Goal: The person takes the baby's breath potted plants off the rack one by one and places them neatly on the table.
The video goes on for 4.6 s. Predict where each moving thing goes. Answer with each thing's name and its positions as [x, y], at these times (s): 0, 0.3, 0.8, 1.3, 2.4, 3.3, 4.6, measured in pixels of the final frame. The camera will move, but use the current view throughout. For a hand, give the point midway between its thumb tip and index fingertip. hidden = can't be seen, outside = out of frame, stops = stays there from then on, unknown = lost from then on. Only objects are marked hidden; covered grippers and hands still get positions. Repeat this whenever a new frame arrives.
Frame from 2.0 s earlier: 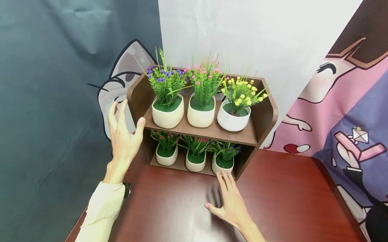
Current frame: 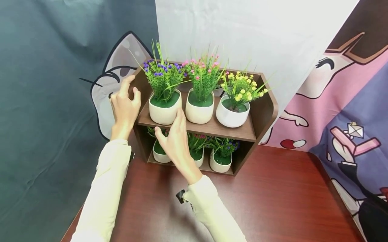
purple-flowered plant in cream pot: [164, 98] [164, 96] [164, 95] [163, 96] [174, 136] [215, 189] [259, 169]
right hand: [166, 117] [167, 109] [167, 105] [166, 108] [179, 147] [219, 201] [259, 180]

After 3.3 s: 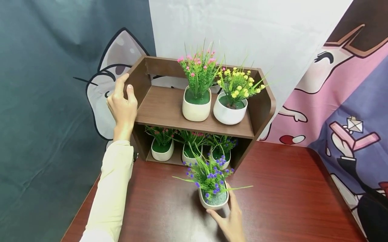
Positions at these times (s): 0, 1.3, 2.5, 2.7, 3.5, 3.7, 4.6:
purple-flowered plant in cream pot: [213, 188] [257, 166] [251, 160] stops
right hand: [217, 199] [258, 177] [257, 171] [259, 177] [222, 177] [213, 163] [197, 110]

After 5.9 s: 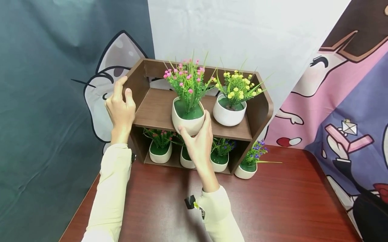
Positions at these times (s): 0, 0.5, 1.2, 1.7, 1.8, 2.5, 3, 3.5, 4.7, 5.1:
pink-flowered plant in cream pot: [189, 106] [182, 129] [221, 189] [271, 192] [280, 192] [275, 172] [272, 162] [270, 161] stops
right hand: [193, 118] [189, 144] [228, 203] [271, 209] [278, 208] [276, 185] [274, 173] [270, 171] [274, 180] [254, 163]

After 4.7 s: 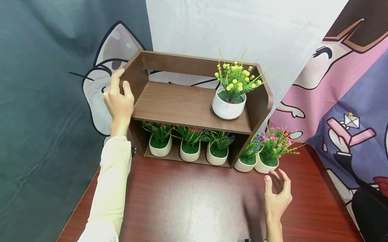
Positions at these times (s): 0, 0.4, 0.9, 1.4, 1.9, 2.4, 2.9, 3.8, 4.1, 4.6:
yellow-flowered plant in round white pot: [231, 95] [231, 95] [231, 95] [231, 95] [228, 99] [226, 113] [224, 139] [251, 185] [272, 192] [298, 178]
right hand: [273, 174] [252, 157] [237, 118] [233, 103] [231, 110] [230, 124] [226, 151] [256, 197] [277, 204] [299, 189]

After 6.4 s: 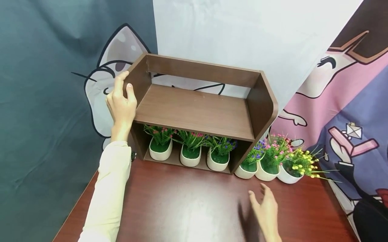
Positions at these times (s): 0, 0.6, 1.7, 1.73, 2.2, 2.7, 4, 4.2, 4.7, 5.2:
purple-flowered plant in lettered cream pot: [219, 154] [219, 154] [220, 171] [220, 172] [232, 187] [248, 192] [247, 183] stops
right hand: [256, 189] [222, 166] [220, 177] [220, 178] [234, 196] [249, 199] [254, 206] [251, 217] [208, 209] [192, 180]

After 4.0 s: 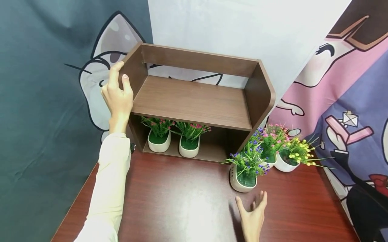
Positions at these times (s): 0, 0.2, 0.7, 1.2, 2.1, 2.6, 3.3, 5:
pink-flowered plant in cream pot: [189, 141] [189, 141] [189, 141] [189, 141] [189, 139] [192, 146] [202, 168] hidden
right hand: [252, 195] [249, 206] [207, 200] [190, 171] [190, 145] [194, 153] [203, 178] unknown

